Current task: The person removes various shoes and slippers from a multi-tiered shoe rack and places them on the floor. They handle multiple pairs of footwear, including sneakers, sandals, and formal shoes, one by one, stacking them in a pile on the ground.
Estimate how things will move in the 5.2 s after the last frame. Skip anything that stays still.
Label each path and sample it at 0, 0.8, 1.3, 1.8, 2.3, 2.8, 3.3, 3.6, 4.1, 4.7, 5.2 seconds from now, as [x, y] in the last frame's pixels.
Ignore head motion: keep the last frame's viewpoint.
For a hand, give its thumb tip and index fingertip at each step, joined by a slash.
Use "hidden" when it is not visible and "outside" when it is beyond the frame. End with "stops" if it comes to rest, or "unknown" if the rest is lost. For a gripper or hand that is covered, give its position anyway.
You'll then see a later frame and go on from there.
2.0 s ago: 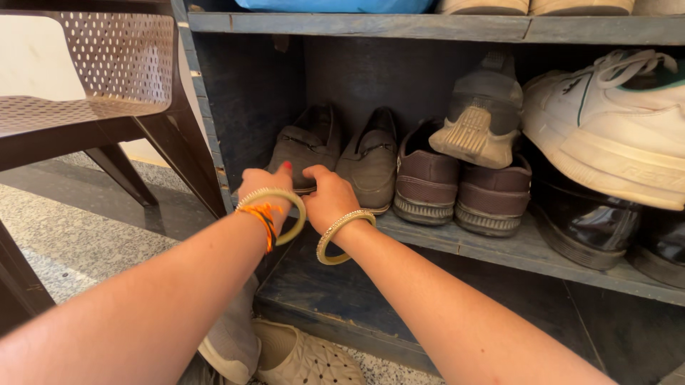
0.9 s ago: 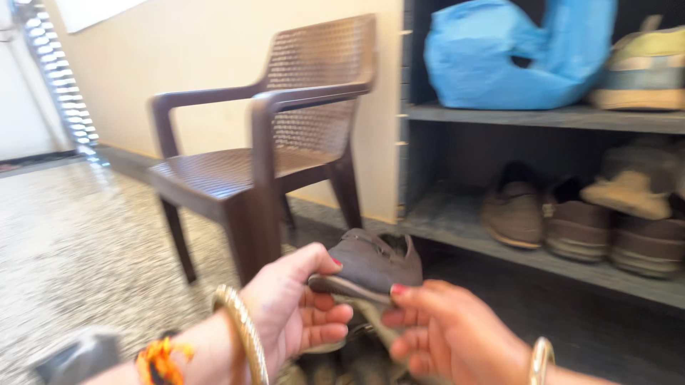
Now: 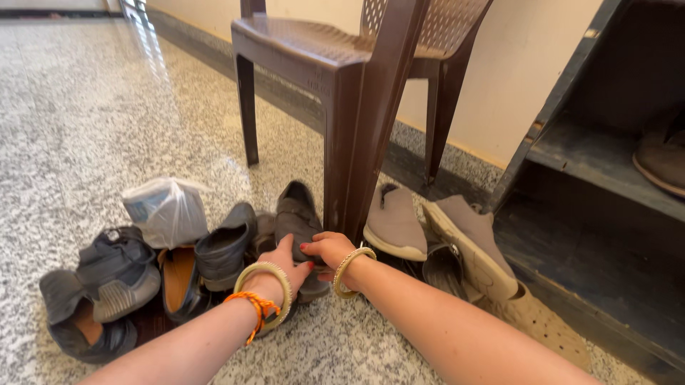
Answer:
grey-brown loafer: [296, 222] hidden hidden hidden hidden hidden hidden [300, 207] stops
grey-brown loafer: [664, 158] [664, 158] [670, 147] [673, 155] outside outside [311, 198] [242, 167] [267, 205] hidden hidden
left hand: [307, 264]/[286, 239] [579, 192]/[564, 167] [650, 235]/[634, 176] [654, 240]/[628, 186] [593, 201]/[609, 179] [649, 166]/[623, 102] [308, 164]/[293, 128] [246, 177]/[242, 157] [277, 246]/[279, 231] [639, 227]/[641, 197] outside
right hand: [304, 248]/[314, 240] [578, 197]/[591, 163] [664, 188]/[663, 179] [653, 208]/[656, 192] outside outside [321, 135]/[329, 101] [252, 166]/[250, 150] [295, 252]/[293, 228] [677, 203]/outside outside

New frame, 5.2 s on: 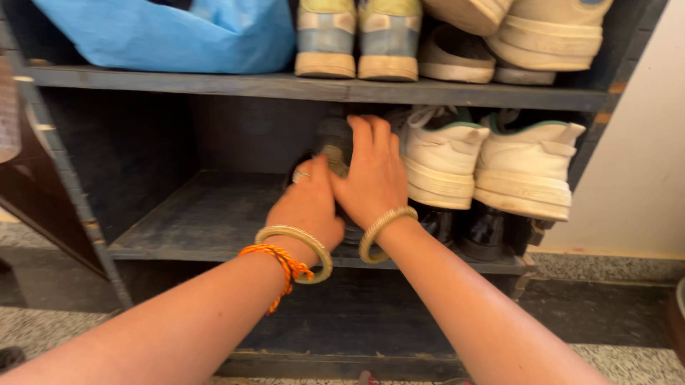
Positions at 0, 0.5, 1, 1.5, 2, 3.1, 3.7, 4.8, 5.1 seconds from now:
dark grey sneaker with beige sole: [334, 144] [338, 148] [292, 153] hidden hidden hidden hidden hidden hidden
white sneaker with green lining: [439, 158] [439, 158] [439, 158] [439, 158] [439, 158] [439, 158] [439, 158] [165, 309] outside
left hand: [336, 218]/[317, 160] [347, 194]/[312, 167] [295, 204]/[261, 152] outside unknown
right hand: [323, 161]/[352, 121] [322, 163]/[354, 125] [284, 156]/[318, 130] outside unknown

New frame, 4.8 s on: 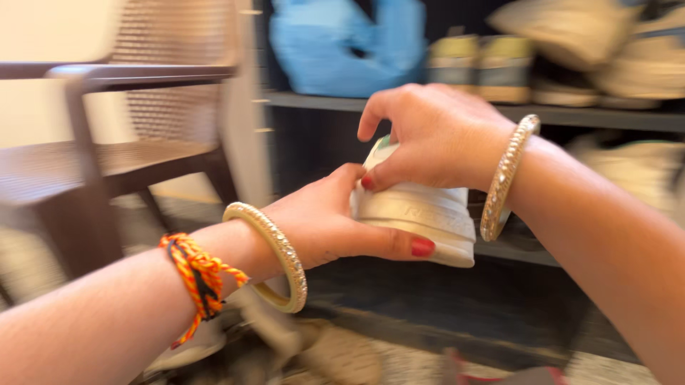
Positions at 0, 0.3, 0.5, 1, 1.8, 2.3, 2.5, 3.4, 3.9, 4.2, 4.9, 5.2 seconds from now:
white sneaker with green lining: [415, 209] [185, 299] [9, 373] outside outside stops
white sneaker with green lining: [632, 176] [632, 176] [632, 176] [632, 176] [632, 176] [632, 176] [632, 176] [643, 169] [626, 179] [638, 175] [342, 210] [99, 301]
left hand: [418, 251]/[380, 190] [178, 321]/[164, 268] outside/[6, 324] outside [236, 323]/[235, 275] [361, 337]/[374, 274] [416, 365]/[424, 280] [618, 197]/[569, 176] [644, 182]/[574, 185] [633, 179]/[575, 185] [353, 197]/[327, 211] [140, 311]/[97, 276]
right hand: [372, 187]/[375, 137] [148, 275]/[163, 235] outside outside [263, 337]/[253, 295] outside/[431, 344] [464, 346]/[454, 288] [600, 213]/[657, 172] [583, 217]/[666, 178] [585, 216]/[671, 174] [371, 245]/[397, 167] [100, 282]/[166, 233]

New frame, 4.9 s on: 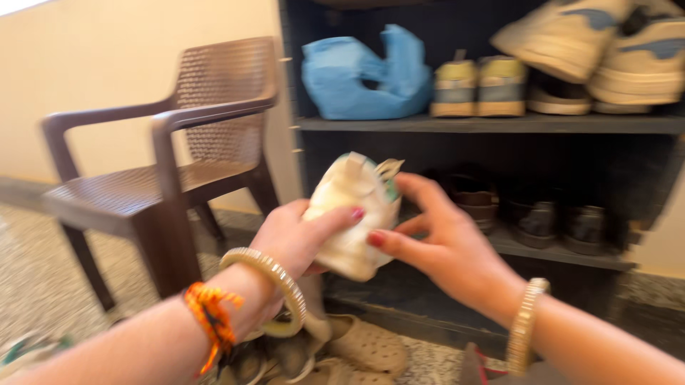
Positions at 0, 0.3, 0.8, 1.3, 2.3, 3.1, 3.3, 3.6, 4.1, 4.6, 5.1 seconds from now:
white sneaker with green lining: [353, 214] [203, 283] [97, 323] [117, 327] hidden hidden hidden hidden hidden [106, 347] [106, 347]
glossy black formal shoe: [583, 228] [583, 228] [583, 228] [583, 228] [583, 228] [586, 204] [582, 206] [587, 216] [559, 301] [175, 323] [41, 337]
left hand: [361, 205]/[347, 217] [220, 295]/[187, 273] [161, 342]/[89, 339] [159, 366]/[127, 316] [502, 288]/[510, 244] [543, 254]/[540, 202] [545, 266]/[541, 205] [540, 271]/[544, 214] [528, 377]/[495, 227] [184, 352]/[201, 245] [88, 384]/[49, 291]
right hand: [376, 237]/[397, 181] [198, 272]/[232, 240] [109, 329]/[132, 301] [144, 356]/[167, 316] [548, 268]/[548, 223] [570, 244]/[577, 209] [561, 247]/[573, 220] [572, 246]/[581, 228] [523, 318]/[537, 276] [180, 331]/[194, 273] [59, 363]/[64, 317]

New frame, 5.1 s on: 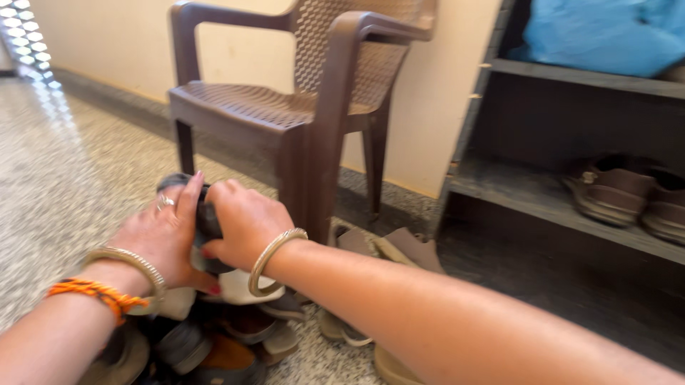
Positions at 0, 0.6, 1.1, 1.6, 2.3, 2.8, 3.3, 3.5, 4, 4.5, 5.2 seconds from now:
glossy black formal shoe: outside outside outside outside outside outside outside [553, 376] [111, 321] [84, 268] hidden
left hand: [215, 287]/[192, 174] [244, 279]/[201, 205] [442, 276]/[448, 220] outside outside outside outside outside/[602, 235] [127, 302]/[125, 241] [142, 295]/[118, 249] [556, 274]/[566, 235]
right hand: [206, 254]/[214, 205] [243, 275]/[212, 224] [489, 286]/[451, 247] outside outside outside outside outside/[602, 329] [106, 363]/[126, 277] [156, 320]/[129, 264] [595, 271]/[577, 216]

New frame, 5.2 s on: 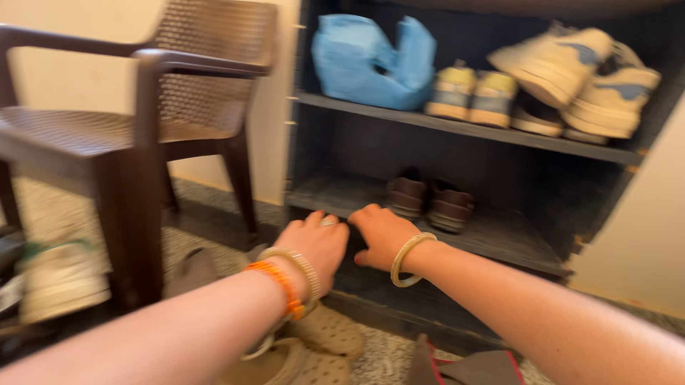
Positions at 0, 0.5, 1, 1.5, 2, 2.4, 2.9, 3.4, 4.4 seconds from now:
dark brown slip-on sneaker: [451, 205] [451, 205] [468, 204] [465, 189] [400, 258] outside outside outside hidden
left hand: [321, 269]/[333, 238] [444, 237]/[455, 187] [454, 226]/[471, 190] [450, 215]/[452, 203] [395, 234]/[392, 216] outside outside outside [374, 232]/[385, 189]
right hand: [358, 263]/[353, 222] [451, 231]/[462, 195] [467, 224]/[478, 200] [458, 221]/[466, 202] [385, 251]/[414, 240] outside outside outside [396, 213]/[405, 181]

